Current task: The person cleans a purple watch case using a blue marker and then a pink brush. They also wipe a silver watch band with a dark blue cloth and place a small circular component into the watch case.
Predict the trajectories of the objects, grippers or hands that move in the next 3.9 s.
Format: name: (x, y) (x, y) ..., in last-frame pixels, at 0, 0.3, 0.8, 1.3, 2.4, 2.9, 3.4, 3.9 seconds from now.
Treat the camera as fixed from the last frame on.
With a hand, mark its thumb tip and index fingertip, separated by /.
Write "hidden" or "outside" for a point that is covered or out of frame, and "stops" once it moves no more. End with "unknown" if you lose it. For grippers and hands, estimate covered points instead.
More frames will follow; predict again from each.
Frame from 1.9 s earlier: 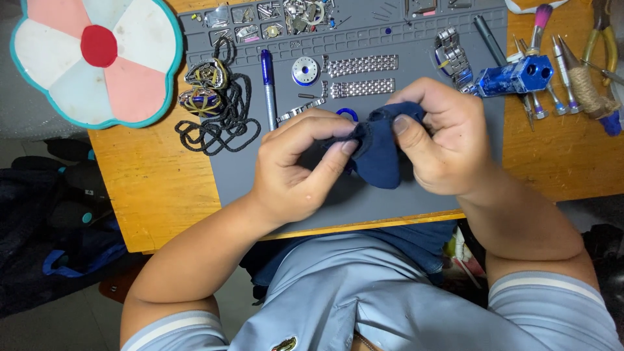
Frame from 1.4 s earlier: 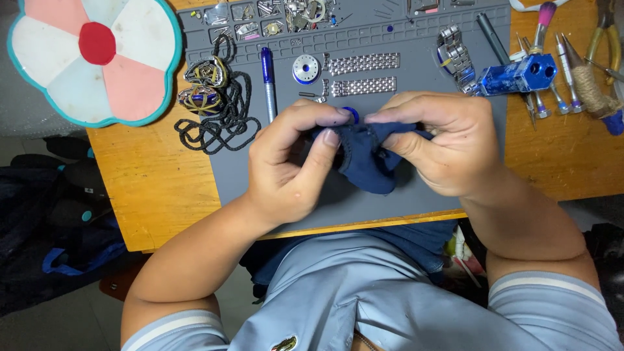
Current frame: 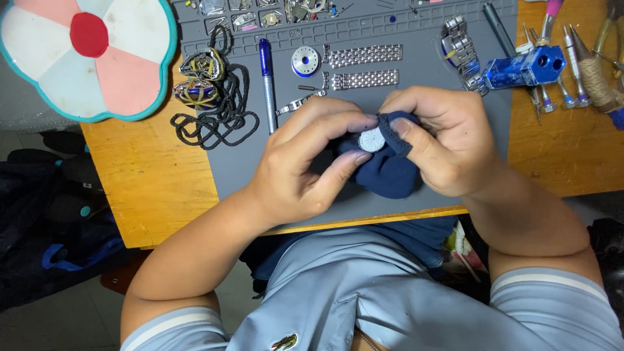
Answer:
right hand: (393, 122)/(383, 131) (389, 137)/(377, 134) (383, 138)/(376, 141) (377, 139)/(371, 138) (382, 134)/(378, 149) (380, 143)/(371, 144) (375, 146)/(375, 143) (375, 153)/(375, 148)

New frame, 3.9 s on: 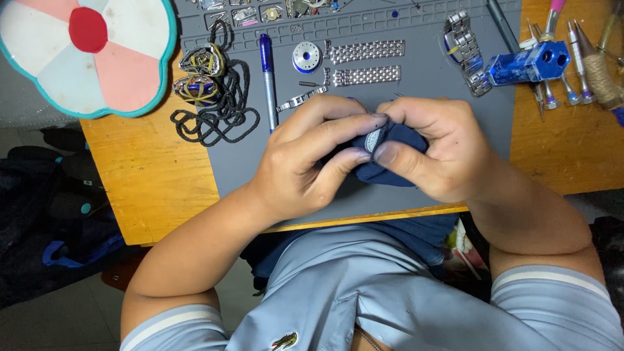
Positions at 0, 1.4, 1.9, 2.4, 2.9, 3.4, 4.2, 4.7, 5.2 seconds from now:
dark blue cloth: (388, 158) hidden (558, 119) stops
small round grey watch movement: (372, 139) (337, 95) (172, 238) (236, 189) (309, 132) (384, 113) (377, 101) (386, 103) (391, 113)
left hand: (364, 148)/(378, 118) (324, 104)/(342, 91) (167, 254)/(178, 225) unknown

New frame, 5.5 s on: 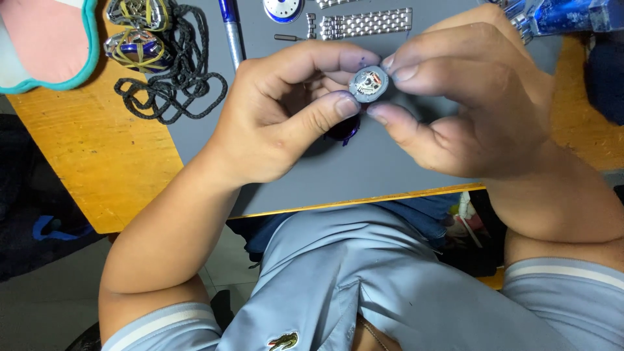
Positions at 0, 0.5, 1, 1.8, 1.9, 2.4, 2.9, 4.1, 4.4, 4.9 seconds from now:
small round grey watch movement: (369, 84) (363, 83) (357, 85) (368, 90) (369, 90) (378, 83) (369, 97) (432, 29) (416, 50) (403, 61)
purple watch case: (343, 128) (343, 128) (343, 128) (343, 128) (343, 128) (343, 128) (343, 128) (368, 86) stops
left hand: (357, 103)/(368, 58) (369, 105)/(344, 73) (366, 102)/(334, 78) (359, 108)/(353, 87) (360, 108)/(355, 89) (336, 86)/(338, 60) (356, 91)/(352, 104) (360, 126)/(355, 65) (369, 122)/(350, 59) (374, 130)/(352, 54)
right hand: (371, 99)/(409, 79) (378, 81)/(393, 66) (378, 73)/(372, 73) (358, 107)/(380, 72) (359, 107)/(382, 70) (369, 89)/(385, 55) (360, 99)/(366, 73) (457, 9)/(448, 17) (440, 29)/(441, 28) (426, 50)/(437, 44)

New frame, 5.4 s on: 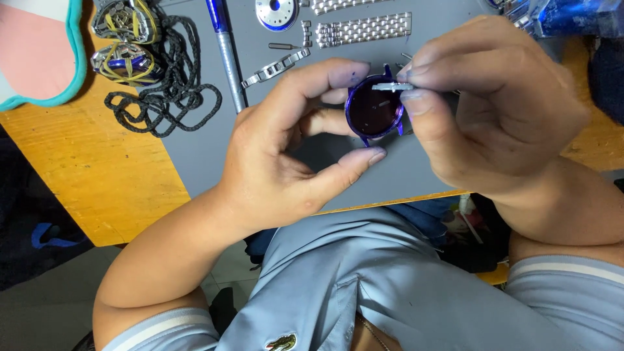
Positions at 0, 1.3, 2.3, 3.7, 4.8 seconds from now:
small round grey watch movement: (393, 87) (378, 98) (376, 110) (380, 118) (377, 117)
purple watch case: (374, 106) (368, 107) (371, 112) (376, 119) (373, 119)
left hand: (378, 157)/(353, 72) (379, 157)/(350, 69) (379, 152)/(362, 77) (379, 156)/(372, 81) (375, 157)/(370, 72)
right hand: (418, 78)/(426, 79) (403, 108)/(402, 101) (395, 119)/(388, 125) (393, 120)/(398, 133) (395, 120)/(391, 132)

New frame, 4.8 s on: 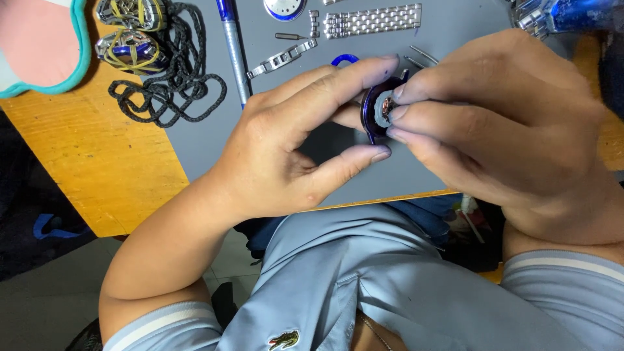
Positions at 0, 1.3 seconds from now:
small round grey watch movement: (386, 108) (370, 94)
purple watch case: (382, 108) (370, 95)
left hand: (383, 149)/(380, 61) (360, 107)/(359, 61)
right hand: (404, 111)/(400, 124) (412, 86)/(409, 45)

